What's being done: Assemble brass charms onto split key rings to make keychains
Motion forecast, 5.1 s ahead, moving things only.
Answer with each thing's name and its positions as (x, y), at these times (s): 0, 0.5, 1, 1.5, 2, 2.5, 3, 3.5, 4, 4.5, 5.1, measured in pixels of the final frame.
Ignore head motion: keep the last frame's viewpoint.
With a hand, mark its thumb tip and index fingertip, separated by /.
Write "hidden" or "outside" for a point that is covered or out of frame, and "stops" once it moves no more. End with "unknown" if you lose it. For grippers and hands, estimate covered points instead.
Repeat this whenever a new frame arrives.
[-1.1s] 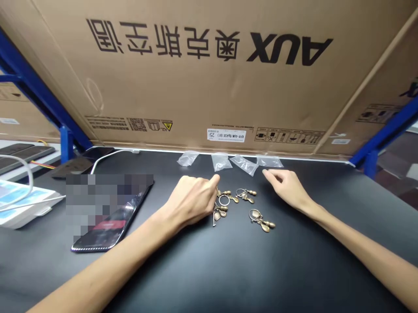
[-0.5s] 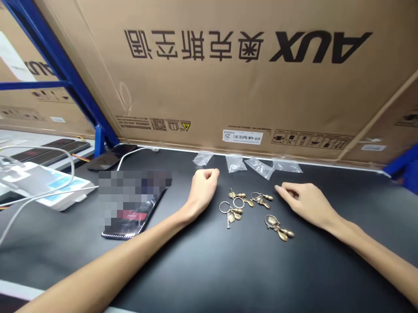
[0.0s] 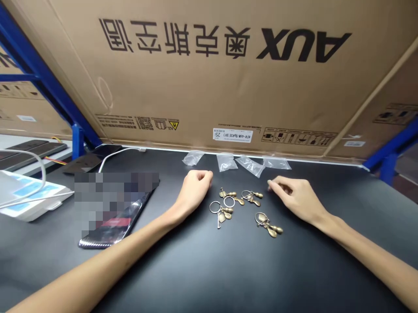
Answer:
silver split key ring: (215, 207) (215, 206) (230, 208) (250, 211) (248, 198) (252, 204) (252, 210) (251, 202) (253, 208) (253, 205) (246, 214)
brass charm cluster: (224, 216) (224, 216) (227, 215) (262, 216) (255, 204) (257, 209) (256, 214) (254, 207) (257, 213) (251, 220) (253, 232)
left hand: (211, 176)/(204, 186) (214, 200)/(216, 203) (217, 201)/(221, 204) (242, 205)/(249, 207) (249, 198)/(248, 214) (253, 204)/(236, 217) (251, 213)/(248, 218) (247, 208)/(247, 210) (247, 214)/(248, 219) (245, 202)/(249, 204) (246, 208)/(262, 211)
right hand: (270, 185)/(274, 191) (270, 187)/(267, 183) (271, 184)/(267, 183) (248, 224)/(241, 212) (257, 207)/(252, 205) (262, 206)/(256, 204) (261, 208)/(257, 206) (257, 211)/(250, 206) (252, 217)/(250, 229) (254, 216)/(252, 227) (251, 221)/(256, 240)

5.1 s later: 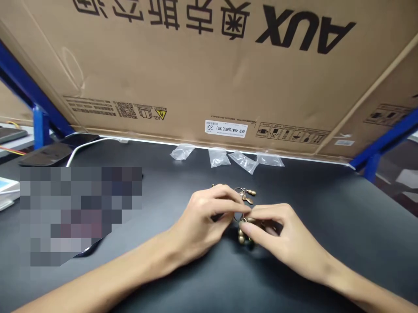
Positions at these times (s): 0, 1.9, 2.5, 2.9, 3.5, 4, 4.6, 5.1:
silver split key ring: (238, 215) hidden (232, 224) stops
brass charm cluster: (246, 236) (266, 203) stops
silver split key ring: hidden hidden hidden (225, 182) (234, 190) (238, 193) (242, 194) (241, 194)
brass charm cluster: (221, 192) (221, 192) (221, 192) (213, 189) (242, 199) (248, 202) stops
left hand: (239, 209)/(256, 212) (236, 225)/(249, 229) (210, 204)/(215, 212) (215, 185)/(218, 185) (230, 187)/(229, 192) (234, 187)/(234, 191) (245, 197)/(246, 199) (243, 199)/(244, 205)
right hand: (244, 223)/(248, 243) (263, 202)/(263, 205) (267, 198)/(266, 192) (260, 204)/(255, 196) (239, 202)/(242, 215) (237, 206)/(229, 200) (242, 201)/(237, 205) (244, 201)/(240, 204)

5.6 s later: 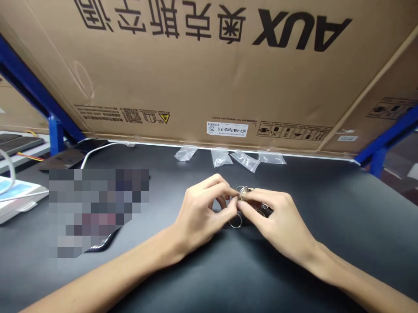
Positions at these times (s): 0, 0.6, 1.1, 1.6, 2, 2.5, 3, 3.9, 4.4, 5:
silver split key ring: (242, 194) (246, 188) (237, 196) (229, 197) (224, 197) (223, 200) stops
brass charm cluster: (246, 197) (244, 203) (237, 210) (249, 216) (282, 192) (285, 201) stops
silver split key ring: (241, 189) (241, 189) (241, 189) (241, 189) (241, 189) (241, 189) (241, 189) (238, 186) (242, 193) (243, 199)
left hand: (234, 201)/(240, 203) (231, 190)/(236, 189) (234, 193)/(239, 193) (221, 192)/(240, 197) (222, 191)/(229, 197) (223, 196)/(231, 198) (227, 193)/(235, 190) (242, 196)/(241, 198) (245, 197)/(245, 204) (245, 200)/(242, 213)
right hand: (240, 202)/(239, 212) (244, 199)/(243, 211) (239, 207)/(242, 223) (246, 213)/(251, 229) (282, 189)/(281, 195) (278, 184)/(278, 189) (255, 190)/(252, 191) (241, 202)/(234, 186) (249, 195)/(241, 196) (252, 197)/(242, 195)

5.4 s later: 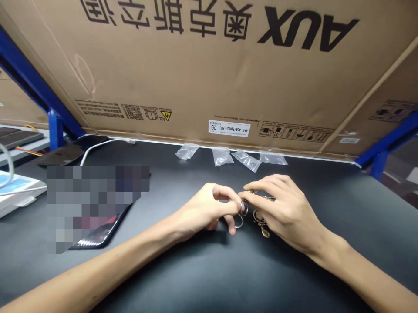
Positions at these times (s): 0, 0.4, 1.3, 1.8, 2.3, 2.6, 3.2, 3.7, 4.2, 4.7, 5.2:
silver split key ring: (244, 207) (245, 195) (247, 189) (241, 198) (222, 184) stops
brass charm cluster: (250, 196) (250, 198) (249, 202) (241, 213) (250, 195) (245, 200) stops
left hand: (245, 207)/(242, 212) (239, 201)/(243, 204) (240, 191)/(244, 195) (239, 195)/(249, 195) (221, 181)/(224, 183) (219, 183)/(222, 185) (215, 170)/(207, 183) (207, 164)/(190, 174) (209, 166)/(191, 175) (210, 166)/(192, 175) (219, 173)/(203, 187)
right hand: (259, 198)/(244, 197) (244, 203)/(240, 211) (251, 201)/(251, 216) (244, 210)/(244, 227) (253, 195)/(248, 200) (248, 199)/(240, 193) (291, 155)/(291, 172) (291, 160)/(296, 176) (284, 163)/(291, 179) (264, 211)/(264, 214) (261, 212)/(271, 219)

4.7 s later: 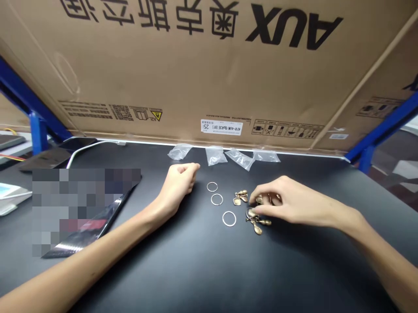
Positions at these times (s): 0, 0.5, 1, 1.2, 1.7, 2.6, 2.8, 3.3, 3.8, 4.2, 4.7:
silver split key ring: (252, 213) (254, 216) (241, 197) (239, 191) (234, 188) (234, 187) (237, 195) (234, 193) (240, 196) (237, 192) (239, 196)
brass charm cluster: (259, 223) (257, 225) (244, 208) (239, 206) (232, 204) (225, 205) (235, 208) (234, 213) (246, 205) (247, 201) (245, 200)
left hand: (201, 167)/(183, 176) (210, 173)/(194, 188) (237, 203)/(241, 206) (237, 194)/(237, 200) (230, 188)/(230, 193) (228, 189)/(237, 187) (231, 191)/(236, 190) (230, 189)/(230, 189) (238, 204)/(244, 204) (237, 198)/(242, 202) (241, 199)/(241, 208)
right hand: (255, 209)/(256, 212) (252, 210)/(262, 217) (245, 196)/(246, 201) (241, 198)/(236, 191) (240, 199)/(234, 197) (242, 204)/(231, 192) (232, 213)/(224, 209) (233, 206)/(231, 221) (241, 207)/(239, 213) (242, 203)/(241, 206) (244, 203)/(241, 206)

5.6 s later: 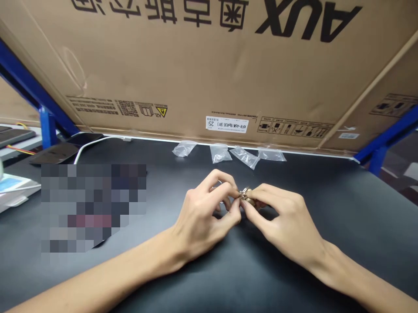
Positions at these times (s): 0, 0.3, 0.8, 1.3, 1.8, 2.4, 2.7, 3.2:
brass charm cluster: (251, 201) (246, 202) (247, 202) (243, 212) (245, 214) (249, 207) (244, 213) (247, 228)
left hand: (236, 202)/(240, 205) (234, 201)/(240, 202) (238, 202)/(244, 200) (236, 198)/(241, 203) (239, 201)/(240, 207) (239, 194)/(246, 198) (237, 193)/(246, 190) (225, 200)/(256, 203)
right hand: (247, 203)/(243, 207) (242, 205)/(244, 220) (243, 201)/(242, 212) (240, 200)/(232, 208) (246, 207)/(246, 222) (243, 209)/(242, 220) (242, 207)/(243, 222) (240, 217)/(242, 235)

